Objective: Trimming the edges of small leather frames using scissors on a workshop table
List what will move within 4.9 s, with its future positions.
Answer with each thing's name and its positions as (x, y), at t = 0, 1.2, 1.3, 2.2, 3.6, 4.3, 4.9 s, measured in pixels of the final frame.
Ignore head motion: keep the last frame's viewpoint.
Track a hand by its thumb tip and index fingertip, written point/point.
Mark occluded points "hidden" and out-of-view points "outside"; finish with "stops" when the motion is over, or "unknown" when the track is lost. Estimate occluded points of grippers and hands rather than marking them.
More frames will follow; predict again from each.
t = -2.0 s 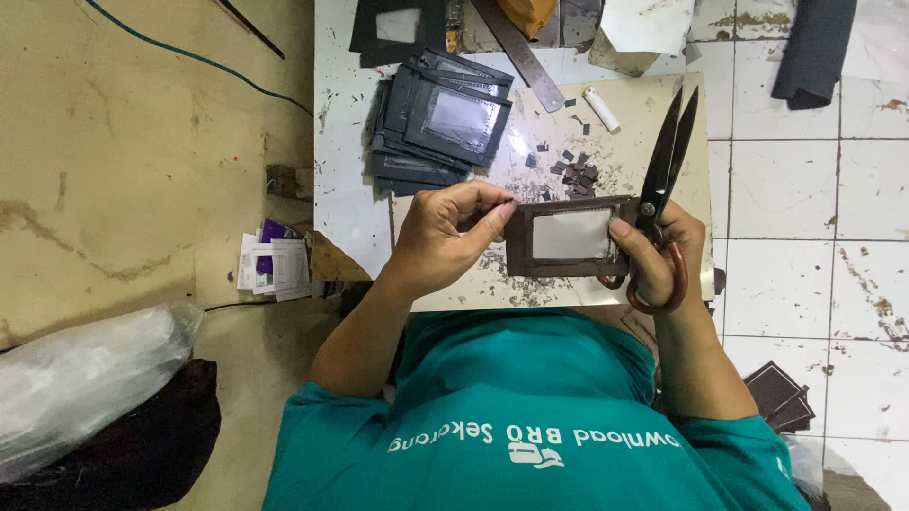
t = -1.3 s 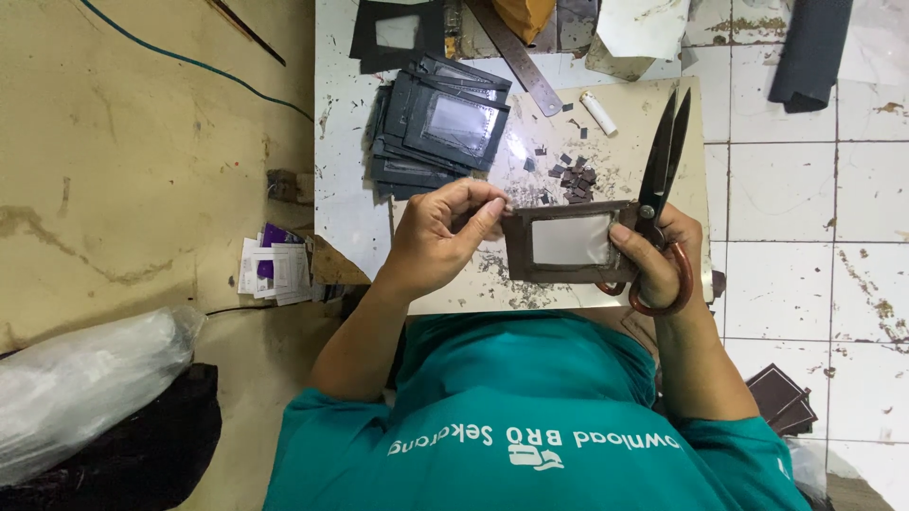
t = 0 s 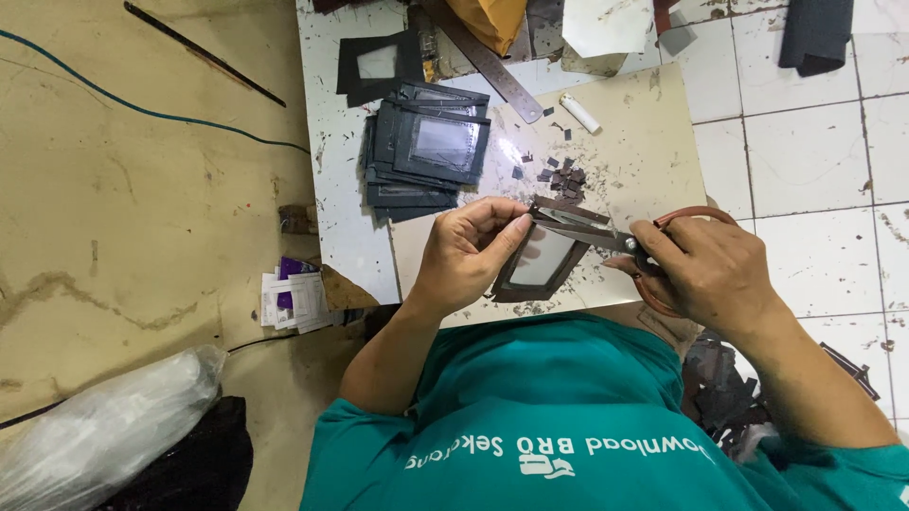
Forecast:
large scissors with red-brown handles: (629, 244) (631, 238) (630, 239) (596, 213) (561, 275) stops
brown leather frame with clear window: (543, 255) (544, 251) (544, 251) (541, 238) (501, 258) stops
left hand: (529, 228)/(533, 221) (533, 227)/(539, 222) (534, 228)/(539, 223) (535, 230)/(544, 221) (510, 222)/(505, 203) (508, 230)/(503, 212) (506, 230)/(502, 212)
right hand: (611, 257)/(636, 229) (631, 255)/(635, 224) (630, 253)/(635, 225) (538, 219)/(553, 198) (535, 295)/(535, 302) (537, 279)/(537, 286) (542, 276)/(540, 283)

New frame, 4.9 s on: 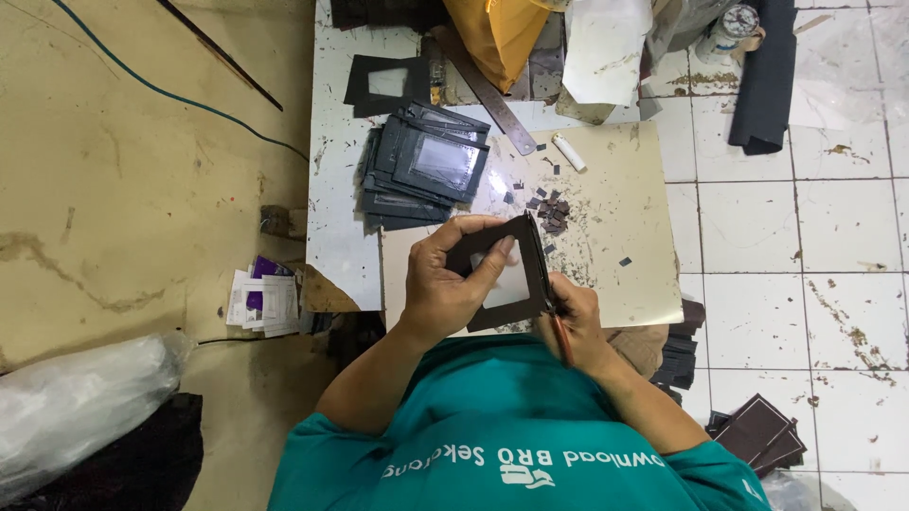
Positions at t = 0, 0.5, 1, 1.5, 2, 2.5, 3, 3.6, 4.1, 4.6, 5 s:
large scissors with red-brown handles: (550, 298) (567, 267) (563, 271) (559, 263) (549, 248) (551, 230) (547, 225) (561, 235) (572, 237) stops
brown leather frame with clear window: (501, 275) (496, 264) (498, 264) (490, 270) (487, 268) (492, 255) stops
left hand: (510, 245)/(508, 227) (510, 232)/(507, 218) (506, 236)/(502, 212) (485, 234)/(485, 231) (470, 231)/(472, 232) (467, 234)/(469, 230) (467, 243)/(467, 240) (469, 240)/(469, 237) (473, 243)/(475, 241) stops
right hand: (532, 296)/(529, 302) (562, 271)/(543, 275) (539, 274)/(541, 280) (531, 268)/(534, 274) (526, 250)/(525, 257) (530, 232)/(529, 239) (524, 231)/(525, 237) (540, 243)/(537, 244) (553, 245)/(551, 246) stops

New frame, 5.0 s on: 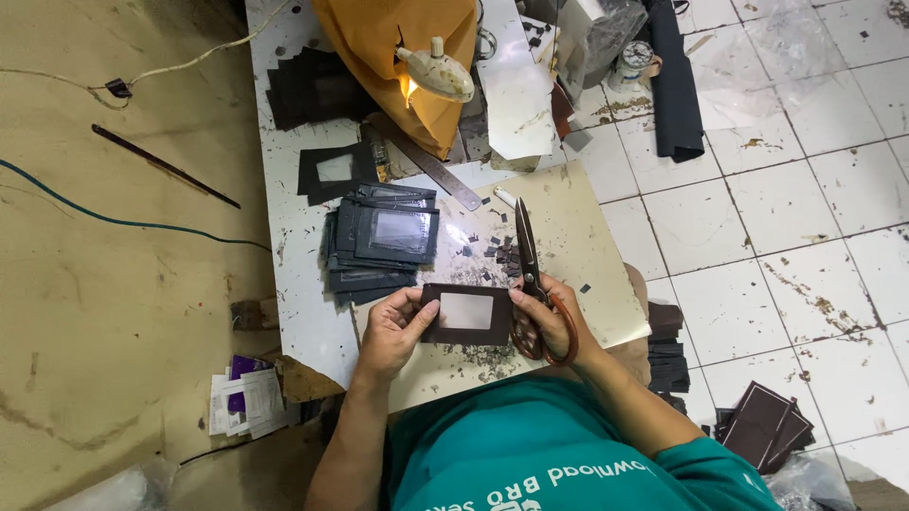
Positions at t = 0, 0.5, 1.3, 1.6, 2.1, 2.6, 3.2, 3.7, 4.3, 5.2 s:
large scissors with red-brown handles: (530, 280) (531, 279) (529, 272) (529, 272) (529, 273) (541, 267) (562, 267) (532, 294) (515, 286) (531, 272)
brown leather frame with clear window: (466, 312) (427, 279) (328, 109) stops
dark green leather frame with clear window: (399, 231) (399, 231) (399, 231) (399, 231) (406, 234) (488, 325) (509, 331) (499, 343) (485, 339) (491, 327)
left hand: (441, 303)/(443, 302) (394, 277)/(395, 276) (323, 163)/(302, 147) (374, 195)/(366, 172) (407, 228)/(390, 209) (495, 313)/(488, 297) (478, 306)/(481, 321) (477, 319)/(482, 325) (479, 312)/(479, 323) (454, 305)/(455, 317)
right hand: (513, 290)/(513, 290) (513, 287)/(512, 289) (512, 283)/(510, 284) (512, 282)/(510, 283) (512, 284)/(510, 284) (503, 290)/(514, 271) (525, 290)/(537, 270) (502, 311)/(508, 295) (490, 309)/(487, 297) (504, 288)/(507, 274)

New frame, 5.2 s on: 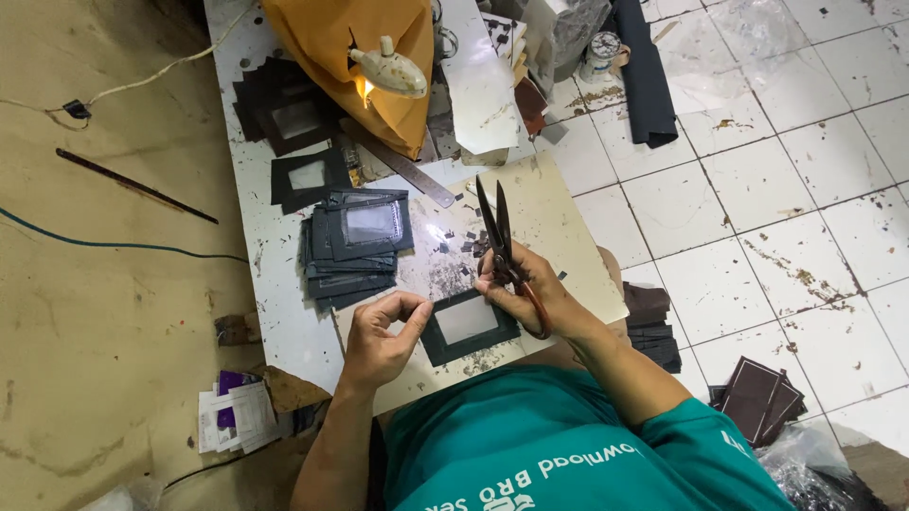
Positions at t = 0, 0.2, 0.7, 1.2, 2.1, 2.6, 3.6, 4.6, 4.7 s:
large scissors with red-brown handles: (504, 265) (510, 261) (516, 249) (496, 316) (476, 333) (476, 333) (500, 285) (507, 332) (505, 333)
dark green leather frame with clear window: (467, 322) (473, 318) (473, 307) (454, 281) (471, 270) (469, 270) (452, 295) (443, 342) (440, 344)
left hand: (430, 304)/(432, 315) (432, 308)/(438, 311) (428, 303)/(432, 289) (414, 266)/(413, 254) (421, 271)/(425, 260) (423, 274)/(426, 261) (414, 277)/(409, 255) (439, 308)/(441, 284) (438, 308)/(439, 286)
right hand: (479, 283)/(481, 269) (483, 280)/(485, 266) (483, 272)/(490, 251) (500, 321)/(479, 337) (486, 329)/(462, 352) (485, 326)/(460, 352) (470, 305)/(478, 282) (496, 346)/(487, 337) (495, 351)/(489, 342)

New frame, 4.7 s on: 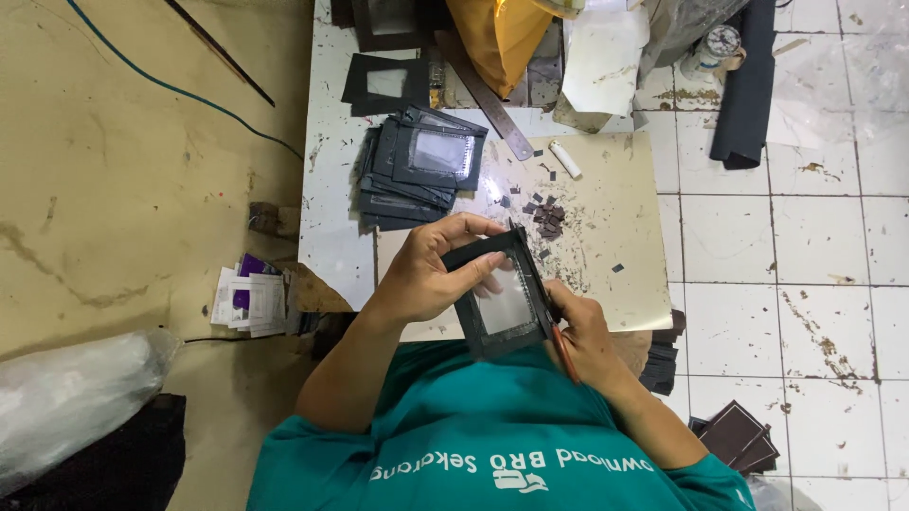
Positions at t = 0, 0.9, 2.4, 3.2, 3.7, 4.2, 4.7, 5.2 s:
large scissors with red-brown handles: (548, 305) (559, 284) (546, 308) (546, 311) (545, 310) (544, 308) (543, 309) (586, 268)
dark green leather frame with clear window: (498, 295) (502, 292) (491, 296) (494, 297) (493, 298) (490, 295) (490, 294) (514, 259)
left hand: (503, 259)/(510, 237) (503, 259)/(509, 238) (498, 262)/(511, 235) (499, 263)/(511, 237) (497, 263)/(511, 238) (495, 261)/(507, 239) (496, 261)/(506, 238) (482, 229)/(484, 220)
right hand: (532, 320)/(528, 309) (548, 296)/(540, 311) (529, 309)/(524, 312) (527, 307)/(524, 314) (529, 312)/(525, 316) (529, 308)/(525, 316) (527, 311)/(524, 313) (546, 276)/(557, 269)

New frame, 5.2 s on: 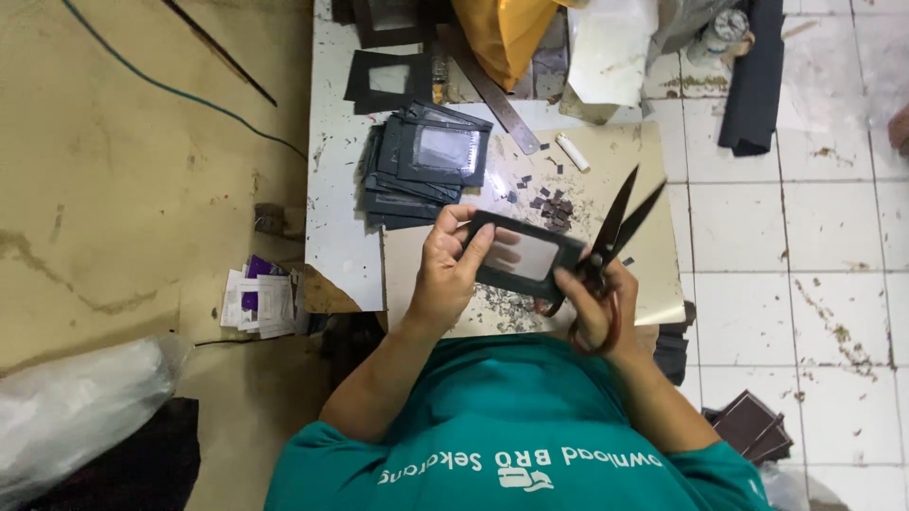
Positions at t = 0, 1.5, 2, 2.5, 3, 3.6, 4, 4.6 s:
large scissors with red-brown handles: (595, 263) (583, 259) (578, 259) (573, 249) (566, 243) (615, 244) (609, 246) (608, 254)
dark green leather frame with clear window: (521, 255) (529, 299) (517, 298) (508, 282) (470, 148) (505, 196) (519, 250) (524, 261)
left hand: (488, 226)/(490, 217) (522, 257)/(526, 260) (520, 254)/(522, 257) (507, 251)/(512, 248) (463, 95)/outside (493, 162)/(498, 146) (497, 215)/(505, 204) (507, 232)/(511, 222)
right hand: (554, 271)/(565, 264) (554, 274)/(556, 269) (545, 274)/(549, 260) (545, 261)/(548, 250) (544, 249)/(538, 247) (582, 265)/(601, 239) (590, 260)/(609, 236) (602, 262)/(613, 242)

